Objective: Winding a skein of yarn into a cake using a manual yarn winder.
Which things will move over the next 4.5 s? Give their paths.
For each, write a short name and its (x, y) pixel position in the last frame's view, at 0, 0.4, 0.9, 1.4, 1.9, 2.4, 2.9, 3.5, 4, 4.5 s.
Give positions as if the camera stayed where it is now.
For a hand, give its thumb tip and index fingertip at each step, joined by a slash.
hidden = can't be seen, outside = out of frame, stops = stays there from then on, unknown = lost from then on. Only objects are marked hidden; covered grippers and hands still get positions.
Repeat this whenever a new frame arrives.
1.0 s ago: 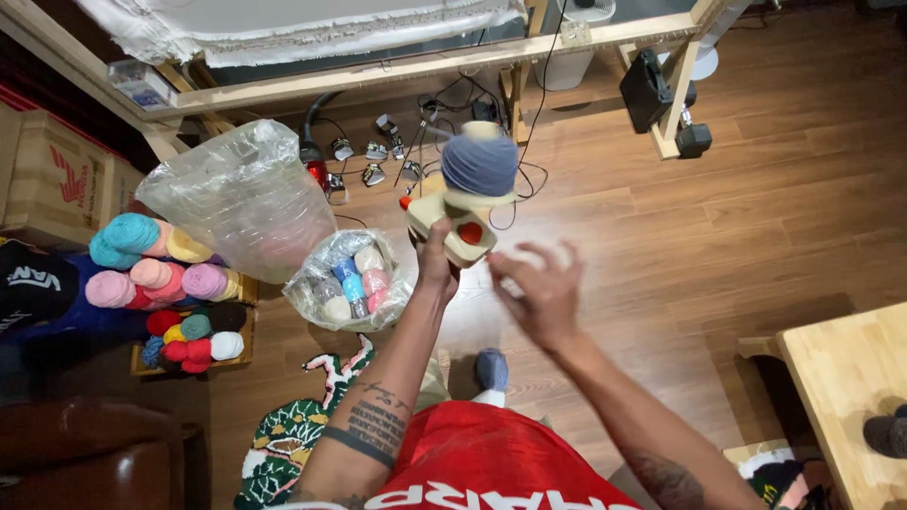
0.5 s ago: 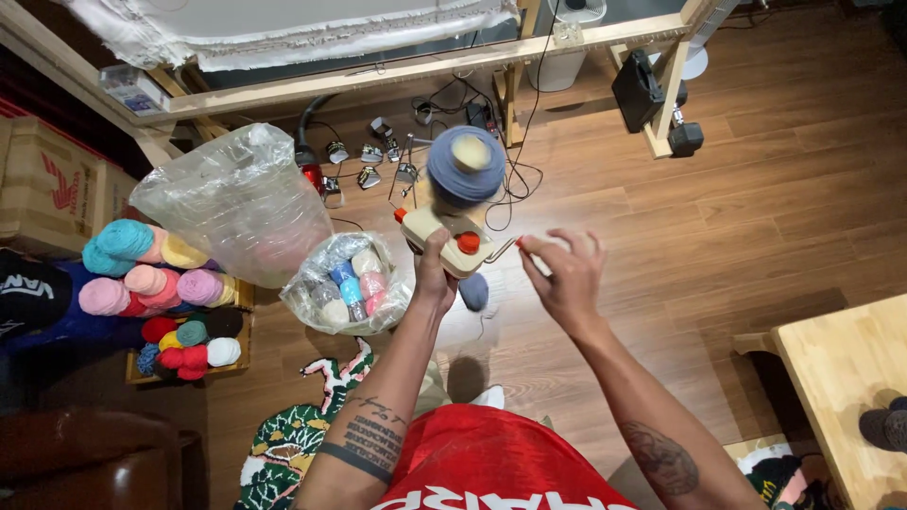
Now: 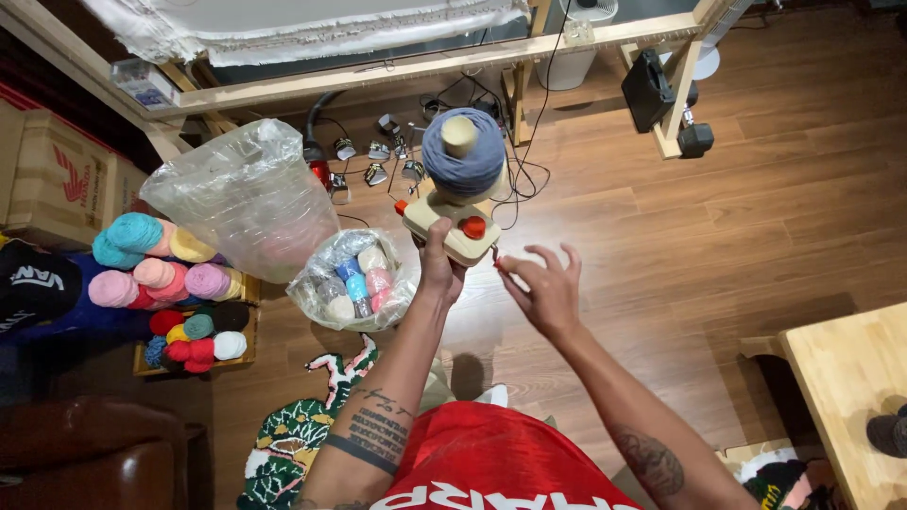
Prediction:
cream yarn winder with blue yarn cake: (458, 201) (461, 206) (452, 216) (450, 220) (463, 226) (446, 214) (452, 216) (459, 209) (453, 194) (467, 211)
left hand: (449, 218)/(446, 212) (452, 223)/(449, 210) (444, 231)/(439, 220) (439, 234)/(431, 226) (456, 239)/(442, 227) (440, 234)/(435, 224) (445, 231)/(434, 219) (457, 231)/(451, 218) (449, 213)/(441, 202) (462, 228)/(448, 215)
right hand: (504, 274)/(502, 268) (530, 251)/(531, 245) (463, 309)/(462, 304) (478, 296)/(474, 281) (525, 259)/(527, 250) (490, 294)/(486, 280) (466, 310)/(466, 301) (529, 250)/(533, 234) (466, 295)/(469, 280) (532, 251)/(536, 239)

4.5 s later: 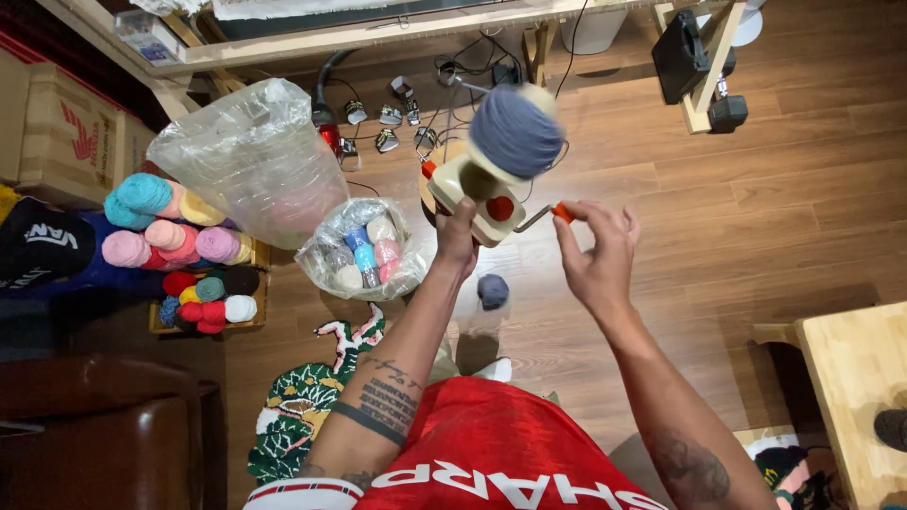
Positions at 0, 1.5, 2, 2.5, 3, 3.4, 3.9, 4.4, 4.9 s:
cream yarn winder with blue yarn cake: (488, 177) (502, 186) (497, 196) (488, 195) (490, 197) (486, 175) (476, 187) (480, 195) (494, 193)
left hand: (481, 195)/(467, 181) (493, 206)/(473, 191) (490, 208)/(476, 188) (479, 210)/(465, 193) (476, 213)/(465, 200) (477, 196)/(463, 186) (465, 199)/(449, 190) (475, 210)/(458, 200) (493, 211)/(473, 199)
right hand: (555, 221)/(561, 208) (505, 283)/(510, 273) (558, 243)/(565, 232) (551, 236)/(555, 229) (533, 259)/(537, 246) (486, 279)/(490, 271) (496, 271)/(494, 261) (543, 238)/(548, 230) (546, 239)/(554, 232)

